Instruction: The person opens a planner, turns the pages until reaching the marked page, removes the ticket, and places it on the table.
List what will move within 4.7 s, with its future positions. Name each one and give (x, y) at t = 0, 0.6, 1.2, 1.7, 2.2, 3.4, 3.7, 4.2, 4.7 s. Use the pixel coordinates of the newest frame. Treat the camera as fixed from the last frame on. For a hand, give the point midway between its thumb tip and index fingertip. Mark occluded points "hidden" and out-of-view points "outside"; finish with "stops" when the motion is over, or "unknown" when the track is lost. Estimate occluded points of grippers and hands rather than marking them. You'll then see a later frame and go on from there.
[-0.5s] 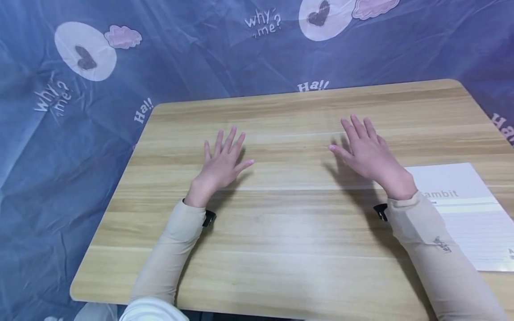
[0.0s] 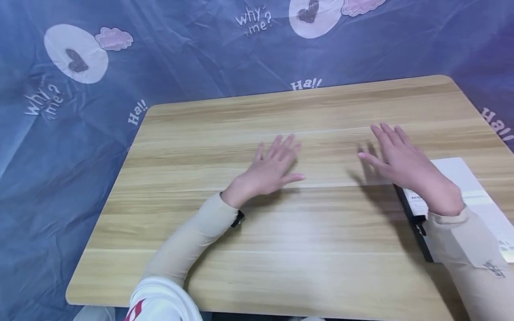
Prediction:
white lined Gambit notebook: (467, 196) (467, 196) (467, 196) (451, 204) (432, 196) (361, 179) (349, 171) (329, 162) (314, 156)
left hand: (308, 159) (392, 190) (415, 197) (412, 195) (396, 188) (341, 169) unknown
right hand: (376, 137) (469, 180) (491, 216) (484, 216) (470, 217) (401, 197) (387, 189) (364, 180) (347, 174)

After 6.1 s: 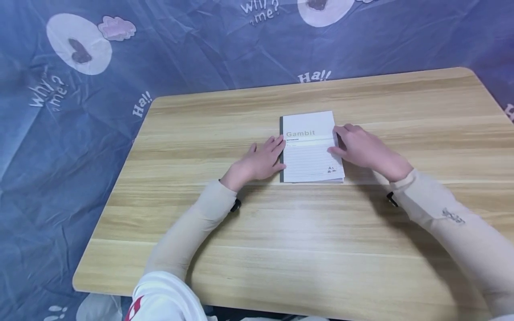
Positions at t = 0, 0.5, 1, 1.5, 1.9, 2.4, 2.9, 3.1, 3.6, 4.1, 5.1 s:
white lined Gambit notebook: (310, 146) (310, 146) (310, 145) (310, 146) (310, 146) (308, 146) (306, 147) (301, 149) (288, 148) (278, 144) (279, 146)
right hand: (340, 145) (338, 124) (337, 117) (334, 107) (333, 98) (335, 99) (320, 121) (309, 129) (284, 146) (282, 157) (297, 143)

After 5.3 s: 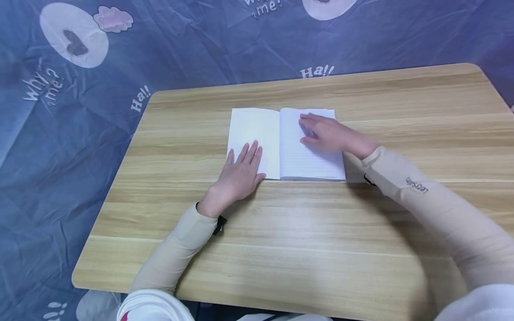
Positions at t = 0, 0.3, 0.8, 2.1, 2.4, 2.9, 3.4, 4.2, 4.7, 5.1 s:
right hand: (307, 129) (313, 116) (315, 109) (331, 126) (330, 124) (315, 115) (290, 131) (276, 156) (282, 154) (295, 140)

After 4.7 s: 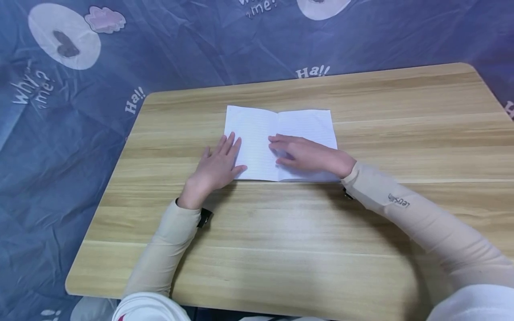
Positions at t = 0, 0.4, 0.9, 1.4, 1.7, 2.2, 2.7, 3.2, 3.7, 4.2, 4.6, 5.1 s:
right hand: (279, 154) (292, 140) (308, 118) (309, 113) (314, 111) (329, 105) (334, 110) (336, 123) (321, 114) (288, 126) (275, 141) (270, 153)

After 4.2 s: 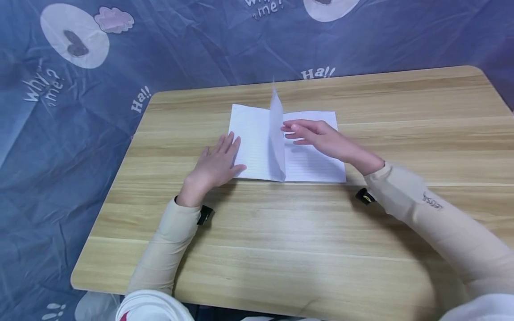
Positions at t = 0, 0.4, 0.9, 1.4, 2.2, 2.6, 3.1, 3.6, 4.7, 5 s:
left hand: (245, 150) (228, 140) (249, 149) unknown
right hand: (293, 126) (280, 142) (274, 153) (276, 155) (303, 125) (306, 115) (312, 114) (329, 110) (340, 130) (341, 135)

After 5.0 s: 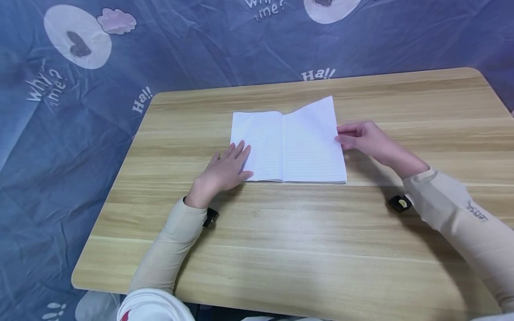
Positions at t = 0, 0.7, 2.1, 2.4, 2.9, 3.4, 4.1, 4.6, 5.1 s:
right hand: (342, 134) (315, 118) (280, 156) (283, 150) (298, 132) (310, 116) (318, 110) (330, 108) (338, 117)

